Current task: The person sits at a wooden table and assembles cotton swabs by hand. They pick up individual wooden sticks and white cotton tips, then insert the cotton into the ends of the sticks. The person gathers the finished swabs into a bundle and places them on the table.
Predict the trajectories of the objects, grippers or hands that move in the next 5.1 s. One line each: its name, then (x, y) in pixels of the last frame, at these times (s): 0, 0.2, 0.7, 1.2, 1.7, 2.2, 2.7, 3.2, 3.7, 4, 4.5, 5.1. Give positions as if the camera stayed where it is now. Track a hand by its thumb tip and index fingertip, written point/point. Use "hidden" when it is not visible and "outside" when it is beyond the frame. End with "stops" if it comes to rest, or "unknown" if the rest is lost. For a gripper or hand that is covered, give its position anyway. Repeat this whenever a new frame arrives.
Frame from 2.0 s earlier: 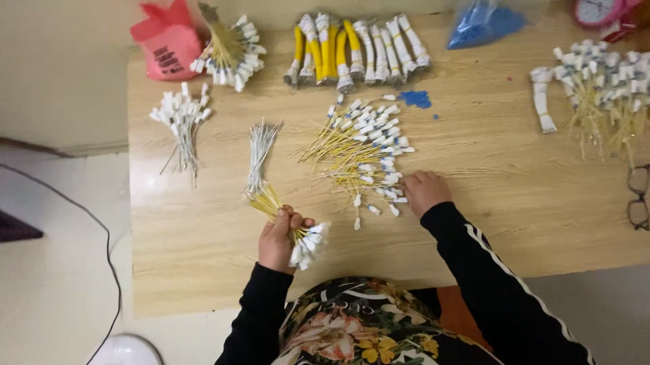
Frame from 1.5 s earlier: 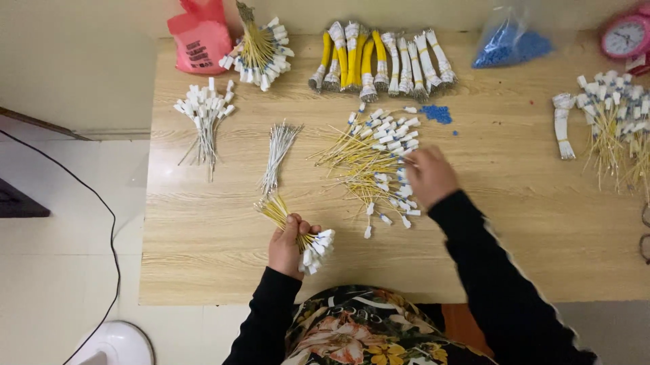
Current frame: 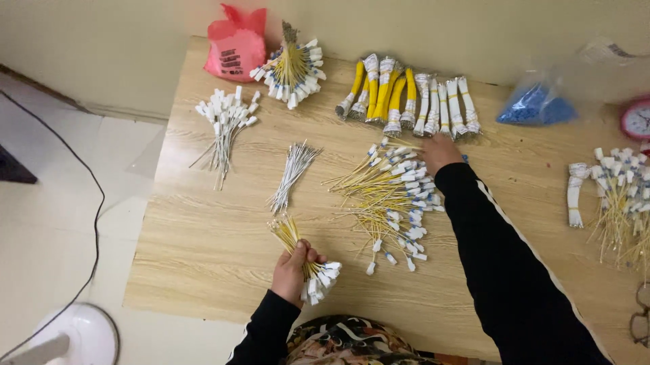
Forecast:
large bundle of yellow white-tipped swabs: (306, 261) (302, 262) (301, 266) (305, 265) (317, 270) (326, 275) (326, 273) (326, 276) (326, 275) (327, 276) (337, 247) (387, 230)
small bunch of yellow white-tipped swabs: hidden hidden (378, 161) (390, 160) (458, 169) (480, 226) (484, 235) (489, 226) (486, 221) (480, 219) (474, 233) (401, 222)
left hand: (303, 243)/(307, 250) (299, 245)/(304, 252) (296, 248)/(300, 257) (299, 246)/(305, 254) (314, 249)/(317, 258) (327, 259)/(330, 266) (326, 257)/(330, 264) (327, 258)/(330, 264) (327, 258)/(329, 267) (327, 257)/(330, 267) (344, 232)/(346, 240) (402, 234)/(393, 220)
right hand: (427, 141)/(428, 148) (451, 130)/(452, 127) (379, 174)/(369, 158) (381, 166)/(387, 167) (455, 160)/(454, 156) (494, 206)/(488, 212) (483, 225)/(479, 223) (503, 220)/(493, 214) (505, 205)/(494, 204) (490, 205)/(482, 206) (503, 194)/(494, 195) (408, 205)/(383, 200)

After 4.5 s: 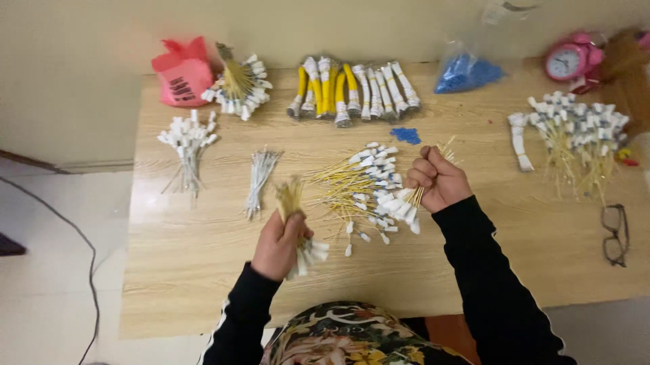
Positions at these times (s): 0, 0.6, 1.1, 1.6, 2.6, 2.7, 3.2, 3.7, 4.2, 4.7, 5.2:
large bundle of yellow white-tipped swabs: (298, 228) (337, 202) (321, 222) (293, 205) (291, 218) (290, 219) (293, 219) (295, 209) (313, 207) (305, 209) (305, 204)
small bunch of yellow white-tipped swabs: (418, 189) (350, 192) hidden hidden hidden hidden hidden hidden hidden hidden hidden
left hand: (300, 213)/(305, 221) (347, 199)/(339, 190) (321, 203)/(326, 201) (267, 190)/(279, 191) (285, 192)/(302, 178) (280, 193)/(302, 185) (281, 198)/(290, 197) (268, 192)/(276, 189) (285, 183)/(294, 177) stops
right hand: (433, 148)/(424, 149) (349, 174)/(333, 178) (340, 192)/(319, 172) (314, 241)/(336, 181) (307, 221)/(302, 213) (302, 226)/(306, 208) (307, 222)/(306, 215) (376, 177)/(381, 156) (358, 180)/(349, 157) (338, 201)/(334, 195) (354, 196)/(351, 167)

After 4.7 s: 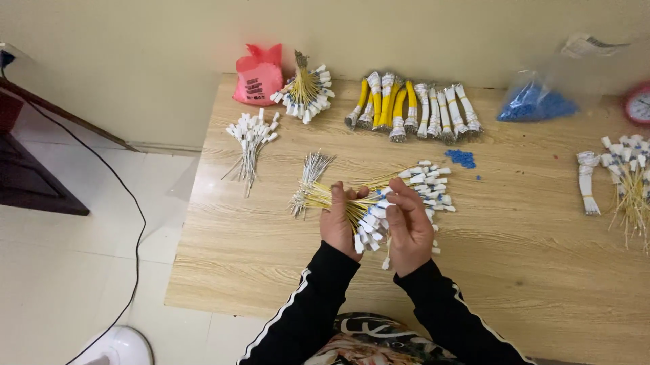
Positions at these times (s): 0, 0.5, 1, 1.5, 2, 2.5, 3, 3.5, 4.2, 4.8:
large bundle of yellow white-tipped swabs: (356, 211) (355, 207) (362, 213) (317, 225) (320, 246) (332, 248) (336, 251) (339, 251) (391, 243) (383, 268)
small bunch of yellow white-tipped swabs: hidden hidden hidden hidden (413, 181) (437, 172) (518, 190) (532, 196) (464, 196) (439, 200)
left hand: (336, 183)/(347, 183) (337, 183)/(345, 180) (347, 187)/(362, 196) (301, 206)/(314, 214) (309, 227)/(319, 236) (320, 227)/(329, 238) (326, 229)/(333, 240) (331, 229)/(336, 238) (411, 232)/(404, 224) (401, 249)/(390, 261)
right hand: (392, 208)/(388, 201) (410, 205)/(407, 178) (413, 203)/(404, 178) (420, 188)/(418, 179) (410, 181)/(404, 180) (426, 163)/(427, 166) (517, 179)/(505, 185) (546, 186)/(534, 186) (474, 176)/(456, 176) (444, 184)/(430, 186)

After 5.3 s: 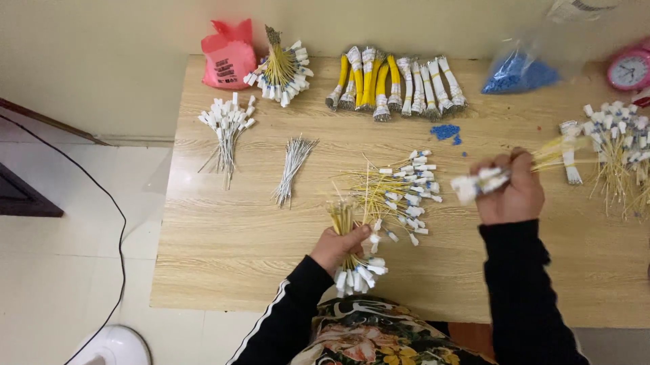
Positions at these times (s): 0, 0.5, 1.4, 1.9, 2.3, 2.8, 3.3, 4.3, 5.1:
large bundle of yellow white-tipped swabs: (352, 250) (359, 250) (356, 253) (349, 256) (350, 256) (348, 258) (352, 257) (359, 240) (385, 242)
small bunch of yellow white-tipped swabs: (500, 175) (391, 233) (447, 192) (480, 182) (486, 178) (475, 176) (476, 172) (431, 178) (406, 190)
left hand: (369, 229)/(365, 241) (387, 237)/(381, 232) (374, 229)/(376, 240) (362, 231)/(370, 238) (362, 233)/(362, 253) (361, 235)/(369, 242) (365, 235)/(371, 242) (362, 207)/(363, 227) (390, 212)/(393, 225)
right hand: (524, 154)/(514, 154) (385, 228)/(389, 241) (454, 179)/(436, 181) (484, 172)/(476, 170) (503, 164)/(493, 164) (486, 160)/(479, 161) (484, 159)/(481, 159) (455, 141)/(440, 144) (444, 155)/(434, 157)

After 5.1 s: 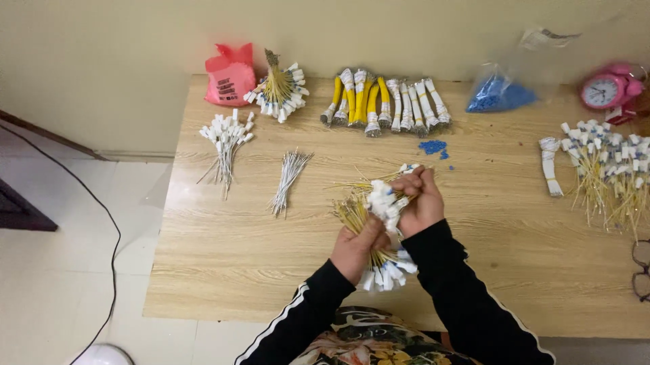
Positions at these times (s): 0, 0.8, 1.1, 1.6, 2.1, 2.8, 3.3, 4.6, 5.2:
large bundle of yellow white-tipped swabs: (374, 246) (357, 236) (345, 232) (353, 230) (340, 238) (314, 255) (318, 256) (342, 247) (365, 220)
small bunch of yellow white-tipped swabs: (394, 199) (403, 200) (414, 191) (360, 221) hidden hidden hidden hidden hidden
left hand: (378, 217)/(381, 230) (354, 204)/(360, 220) (345, 203)/(348, 214) (374, 220)/(370, 211) (341, 210)/(348, 216) (298, 229)/(308, 234) (309, 229)/(318, 231) (340, 220)/(348, 223) (362, 193)/(368, 202)
right hand: (428, 166)/(419, 167) (428, 163)/(415, 165) (420, 160)/(412, 169) (373, 199)/(359, 172) (362, 239)/(348, 203) (378, 189)/(375, 182) (401, 168)/(398, 170) (422, 145)/(396, 156) (390, 157)/(383, 158)

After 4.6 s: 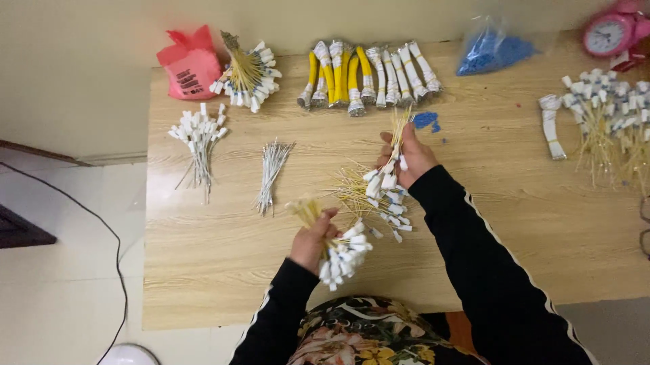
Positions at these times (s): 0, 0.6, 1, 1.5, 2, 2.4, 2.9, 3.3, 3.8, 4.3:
large bundle of yellow white-tipped swabs: (332, 241) (354, 211) (348, 226) (341, 218) (335, 229) (333, 228) (334, 228) (325, 191) (330, 200) (284, 216)
small bunch of yellow white-tipped swabs: (391, 160) (381, 157) (377, 153) (393, 138) (382, 144) (370, 145) (370, 141) (362, 163) hidden hidden
left hand: (328, 214)/(336, 215) (347, 182)/(356, 190) (344, 196)/(351, 203) (337, 192)/(341, 201) (330, 202)/(336, 210) (330, 202)/(335, 210) (326, 201)/(332, 208) (337, 188)/(331, 180) (339, 177)/(341, 179) (275, 194)/(284, 196)
right hand: (408, 122)/(381, 137) (373, 141)/(366, 143) (384, 124)/(371, 133) (392, 121)/(388, 115) (386, 128)/(383, 126) (367, 132)/(369, 128) (368, 129)/(366, 129) (349, 150)/(348, 162) (346, 163)/(342, 153) (374, 180)/(382, 159)

